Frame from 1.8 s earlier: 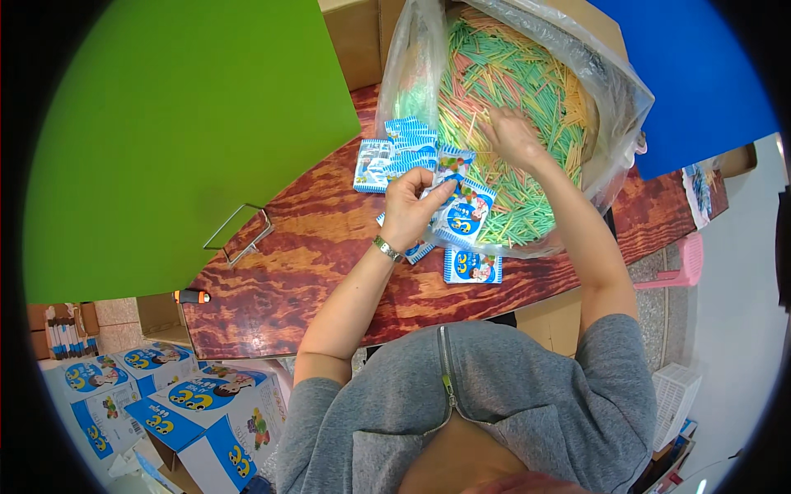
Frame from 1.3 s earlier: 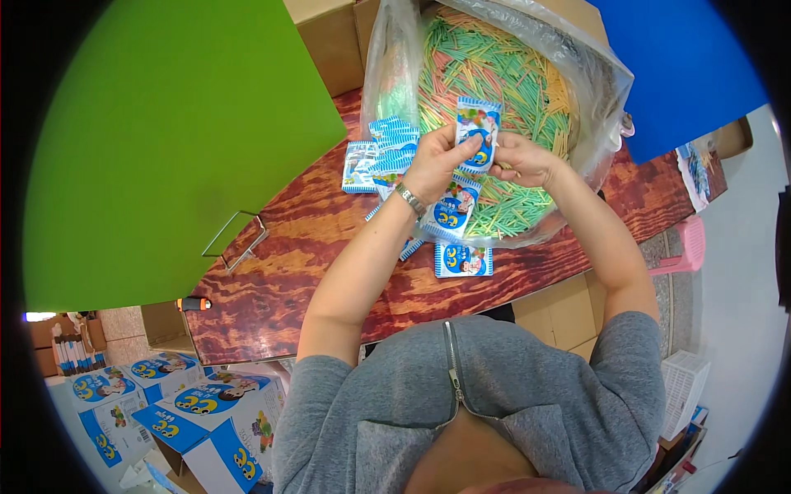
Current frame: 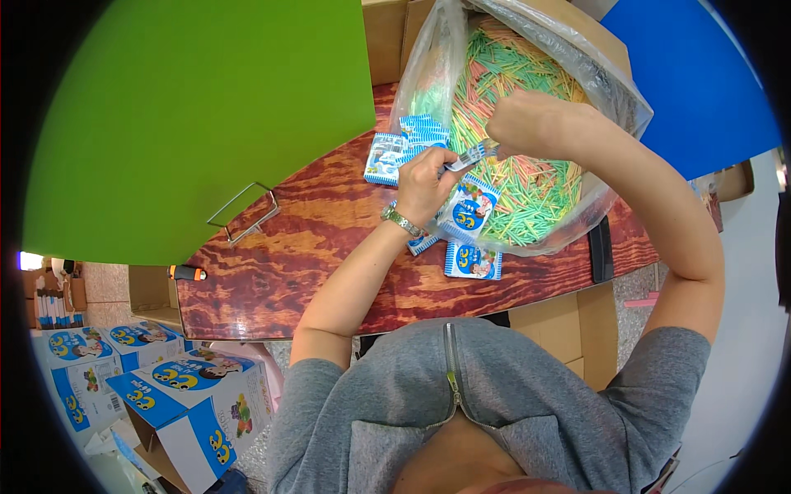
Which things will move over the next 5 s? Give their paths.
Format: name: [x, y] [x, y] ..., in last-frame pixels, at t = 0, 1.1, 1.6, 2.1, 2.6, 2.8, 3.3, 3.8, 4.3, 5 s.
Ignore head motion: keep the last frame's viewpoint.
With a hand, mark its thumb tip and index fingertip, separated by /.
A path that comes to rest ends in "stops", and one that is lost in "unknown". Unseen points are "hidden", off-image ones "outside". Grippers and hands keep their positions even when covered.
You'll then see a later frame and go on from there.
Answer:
blue and white candy packet: [470, 157] [425, 167] [424, 167] [424, 167] [424, 167] [424, 167] hidden hidden hidden hidden
blue and white candy packet: [470, 206] [470, 206] [473, 203] [480, 194] [469, 206] [470, 207] [480, 111] [477, 141] [469, 149] [460, 151]
bunch of colorful candy sticks: hidden hidden hidden hidden hidden [478, 131] [505, 136] [526, 127] [493, 143] hidden
left hand: [465, 167]/[453, 159] [422, 193]/[422, 181] [447, 202]/[450, 193] [473, 199]/[469, 205] [459, 194]/[446, 195] [454, 191]/[444, 192] [485, 120]/[488, 116] [466, 157]/[453, 154] [456, 164]/[449, 156] [452, 173]/[448, 159]
right hand: [507, 162]/[517, 140] [439, 174]/[433, 158] [491, 192]/[493, 180] [484, 183]/[487, 175] [473, 145]/[489, 133] [474, 137]/[487, 131] [498, 143]/[495, 152] [515, 140]/[518, 143] [501, 155]/[514, 137] [474, 152]/[468, 125]

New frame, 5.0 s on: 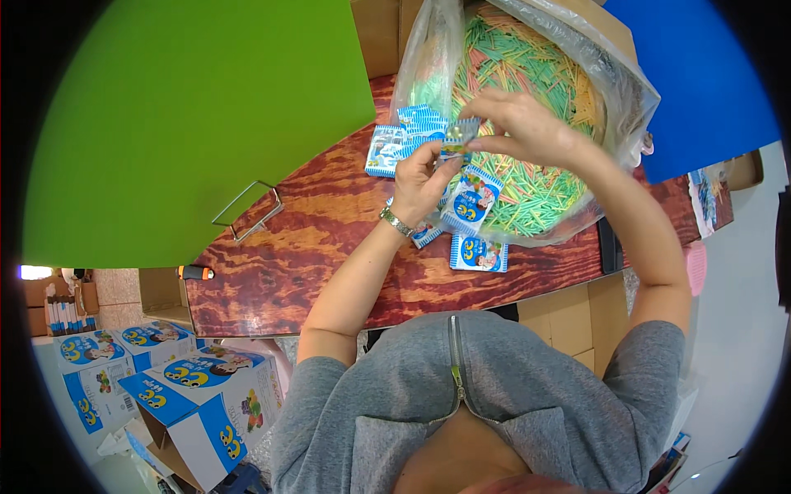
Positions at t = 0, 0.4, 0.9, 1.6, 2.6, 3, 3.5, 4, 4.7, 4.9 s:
blue and white candy packet: [457, 142] [425, 165] [427, 158] [427, 158] [427, 158] hidden hidden hidden hidden hidden
blue and white candy packet: [471, 200] [471, 200] [474, 189] [467, 179] [502, 119] [473, 124] [471, 143] [481, 150] [431, 175] [429, 166]
bunch of colorful candy sticks: hidden hidden hidden hidden [528, 151] [532, 137] [498, 116] [504, 141] hidden hidden
left hand: [453, 164]/[449, 150] [444, 199]/[444, 189] [461, 186]/[456, 175] [467, 195]/[456, 197] [501, 119]/[509, 117] [478, 139]/[467, 141] [467, 161]/[448, 155] [464, 161]/[459, 151] [434, 183]/[425, 165] [445, 200]/[448, 191]
right hand: [473, 143]/[466, 115] [457, 165]/[464, 151] [499, 177]/[496, 170] [523, 148]/[524, 138] [517, 155]/[507, 155] [523, 148]/[523, 156] [507, 132]/[520, 122] [514, 152]/[518, 134] [450, 170]/[443, 152] [459, 167]/[467, 153]

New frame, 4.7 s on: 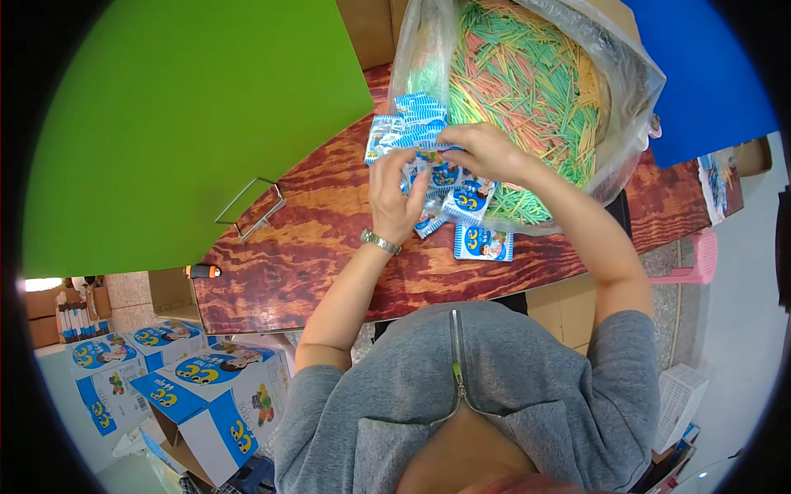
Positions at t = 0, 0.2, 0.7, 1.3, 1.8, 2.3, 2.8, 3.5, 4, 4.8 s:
blue and white candy packet: [470, 198] [470, 198] [482, 180] [486, 186] [482, 181] [478, 182] [473, 150] [475, 155] [470, 129] [434, 169]
blue and white candy packet: hidden hidden [474, 184] [474, 184] [474, 184] [474, 184] [474, 184] [474, 184] [474, 184] [490, 175]
bunch of colorful candy sticks: hidden hidden hidden hidden hidden [537, 128] [507, 128] [484, 147] hidden hidden
left hand: [429, 173]/[418, 156] [442, 191]/[445, 181] [452, 184]/[449, 172] [482, 194]/[469, 197] [482, 189]/[469, 194] [474, 183]/[457, 189] [472, 162]/[453, 158] [473, 164]/[470, 151] [457, 121]/[467, 127] [427, 162]/[411, 146]
right hand: [444, 160]/[437, 141] [454, 156]/[462, 140] [507, 173]/[498, 160] [502, 181]/[499, 171] [524, 142]/[526, 133] [538, 139]/[539, 133] [516, 142]/[527, 134] [493, 162]/[497, 135] [496, 122]/[494, 95] [521, 162]/[518, 157]

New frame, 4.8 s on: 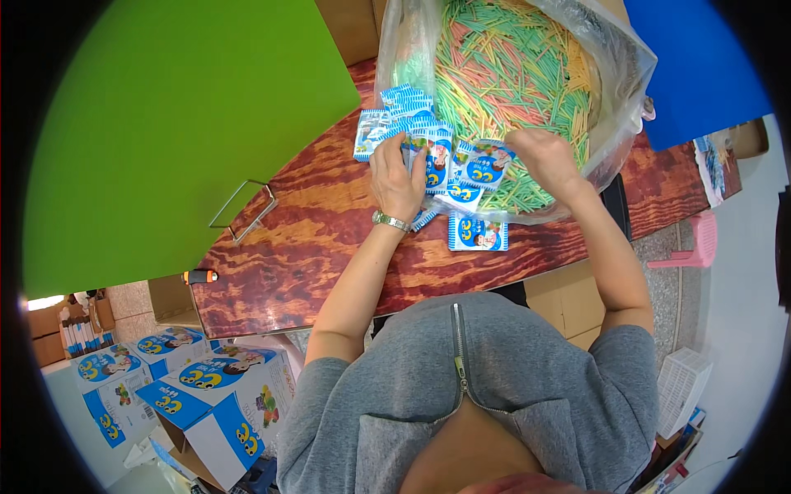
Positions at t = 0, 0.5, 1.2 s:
blue and white candy packet: [487, 163] [479, 192] [475, 173]
left hand: [423, 151]/[406, 136] [470, 194]/[465, 197] [474, 188]/[463, 187]
right hand: [518, 149]/[515, 144] [487, 185]/[492, 174] [522, 145]/[529, 130]

